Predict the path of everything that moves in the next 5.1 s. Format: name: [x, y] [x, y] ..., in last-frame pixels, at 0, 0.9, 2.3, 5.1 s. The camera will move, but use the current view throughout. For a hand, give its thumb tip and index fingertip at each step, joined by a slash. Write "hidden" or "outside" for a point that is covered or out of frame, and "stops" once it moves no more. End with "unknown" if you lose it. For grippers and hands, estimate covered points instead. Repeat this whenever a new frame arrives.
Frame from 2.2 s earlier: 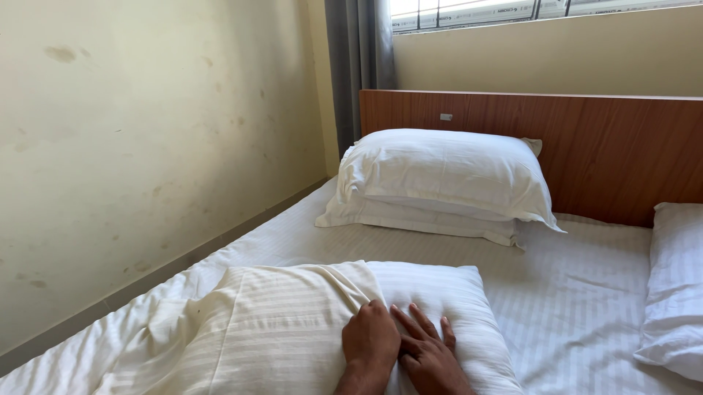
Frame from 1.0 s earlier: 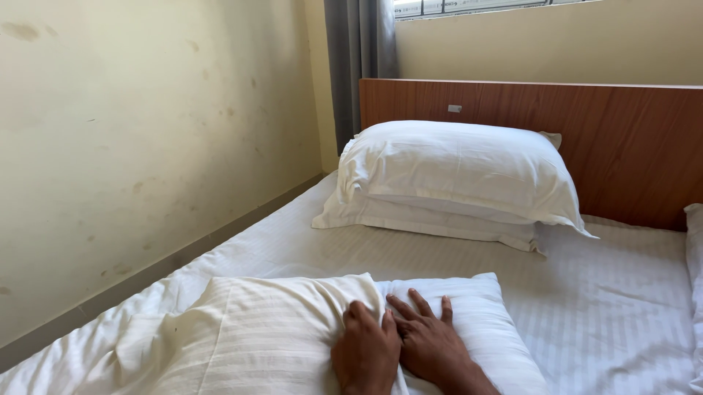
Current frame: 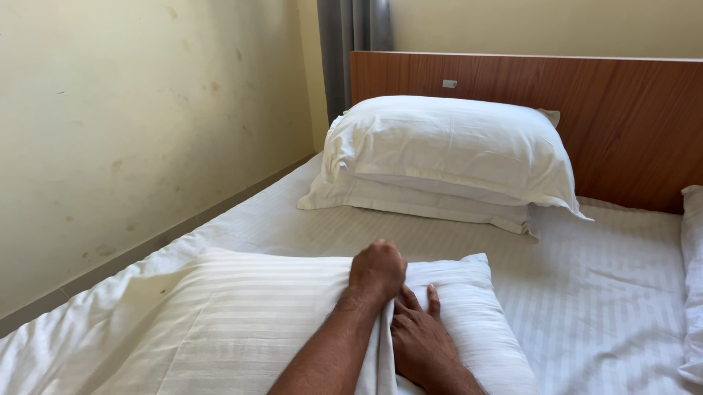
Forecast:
white striped pillow: [461, 318] [462, 332] [488, 351] [490, 379]
cream striped pillowcase: [258, 327] [247, 336] [250, 358] [253, 378]
left hand: [399, 258]/[389, 260] [398, 276]/[390, 273] [420, 344]/[412, 341] outside
right hand: [384, 338]/[392, 332] [391, 333]/[380, 304] [418, 370]/[407, 332] outside/[393, 354]

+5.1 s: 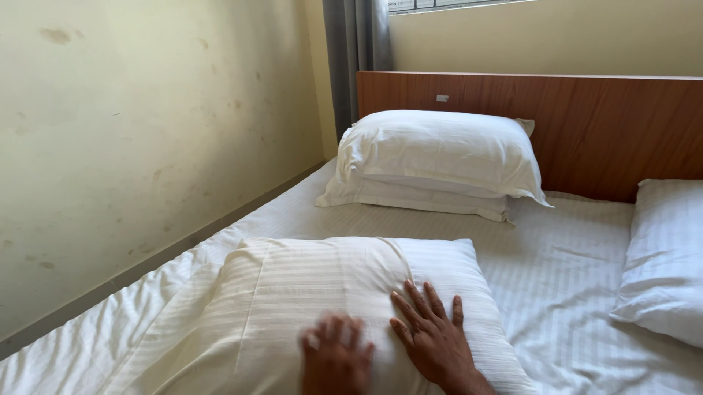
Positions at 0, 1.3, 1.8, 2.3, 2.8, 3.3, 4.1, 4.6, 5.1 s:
white striped pillow: [461, 305] [441, 292] [435, 287] [421, 278] [408, 266] [425, 284] [463, 317] [445, 308] [445, 307]
cream striped pillowcase: [297, 316] [285, 322] [289, 315] [285, 309] [277, 300] [272, 303] [287, 321] [282, 317] [291, 314]
left hand: [373, 362]/[358, 333] outside [146, 371]/[140, 368] [174, 296]/[174, 294] [156, 284]/[150, 274] [287, 265]/[280, 258] [367, 379]/[370, 342] [268, 351]/[225, 329] [229, 329]/[217, 317]
right hand: [395, 324]/[395, 293] [383, 320]/[381, 289] [350, 319]/[349, 282] [358, 307]/[367, 274] [353, 308]/[360, 274] [356, 312]/[365, 278] [386, 349]/[390, 305] [424, 322]/[445, 294] [451, 306]/[477, 293]

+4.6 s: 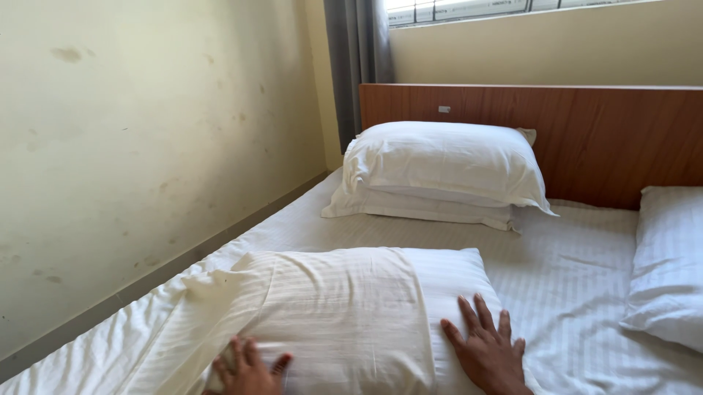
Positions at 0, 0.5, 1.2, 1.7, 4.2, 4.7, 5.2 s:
white striped pillow: [464, 313] [463, 312] [464, 308] [458, 303] [433, 312] [432, 305] [424, 290]
cream striped pillowcase: [302, 324] [312, 320] [312, 313] [313, 310] [277, 324] hidden hidden
left hand: [290, 357]/[248, 335] [251, 336]/[239, 324] [235, 329]/[231, 317] [249, 313]/[230, 324] unknown
right hand: [443, 326]/[462, 299] [468, 311]/[493, 297] [479, 296]/[500, 290] [484, 297]/[493, 316] [467, 313]/[485, 312] [429, 313]/[427, 290] [371, 342]/[363, 309]

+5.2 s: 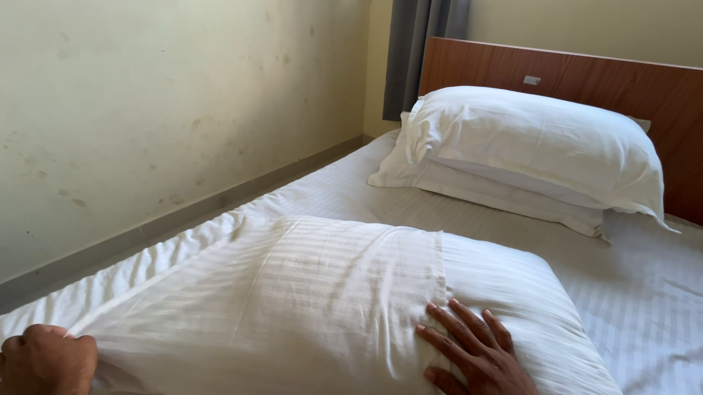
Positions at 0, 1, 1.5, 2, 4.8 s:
white striped pillow: [514, 318] [486, 293] [510, 324] hidden [531, 343]
cream striped pillowcase: hidden [298, 302] [292, 308] [315, 310] [313, 311]
right hand: [427, 370]/[422, 325] [432, 348]/[419, 327] [422, 387]/[429, 327] unknown

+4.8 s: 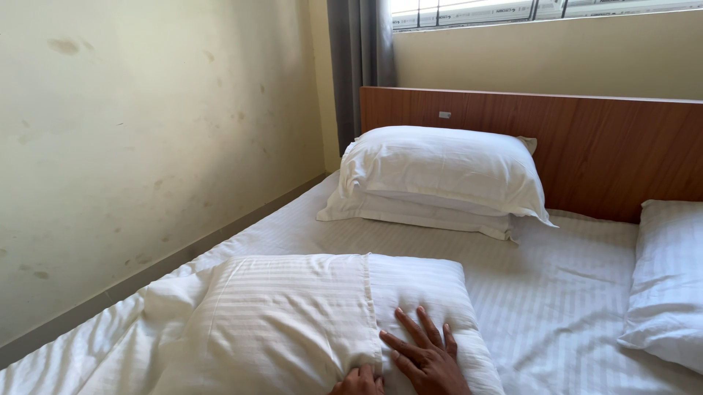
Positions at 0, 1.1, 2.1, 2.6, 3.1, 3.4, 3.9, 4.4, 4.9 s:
white striped pillow: [426, 320] [437, 328] [433, 330] [431, 330] [437, 325] [438, 322] [436, 315] [432, 305] [428, 299]
cream striped pillowcase: [269, 327] [272, 327] [275, 327] [277, 327] [277, 323] [279, 320] [278, 310] [277, 300] [274, 296]
left hand: [384, 384]/[372, 370] [400, 378]/[381, 366] unknown
right hand: [394, 361]/[383, 332] [404, 383]/[393, 360] [394, 339]/[398, 306] [397, 346]/[395, 309] [407, 340]/[397, 309] [409, 341]/[399, 312] [407, 356]/[399, 324] [411, 323]/[401, 309] [393, 310]/[400, 283]

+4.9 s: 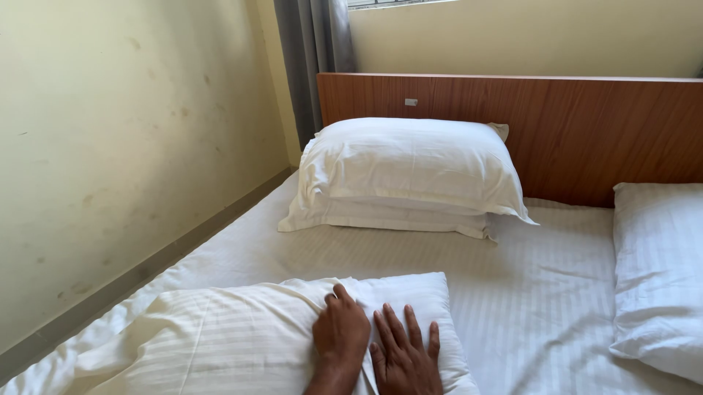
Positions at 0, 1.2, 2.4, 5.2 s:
white striped pillow: [412, 327] [429, 322] [429, 356] [435, 361]
cream striped pillowcase: [236, 342] [252, 341] [251, 383] hidden
left hand: [356, 304]/[342, 301] [382, 301]/[377, 296] [388, 372]/[376, 367] unknown
right hand: [374, 344]/[380, 311] [387, 360]/[389, 324] outside/[389, 367] outside

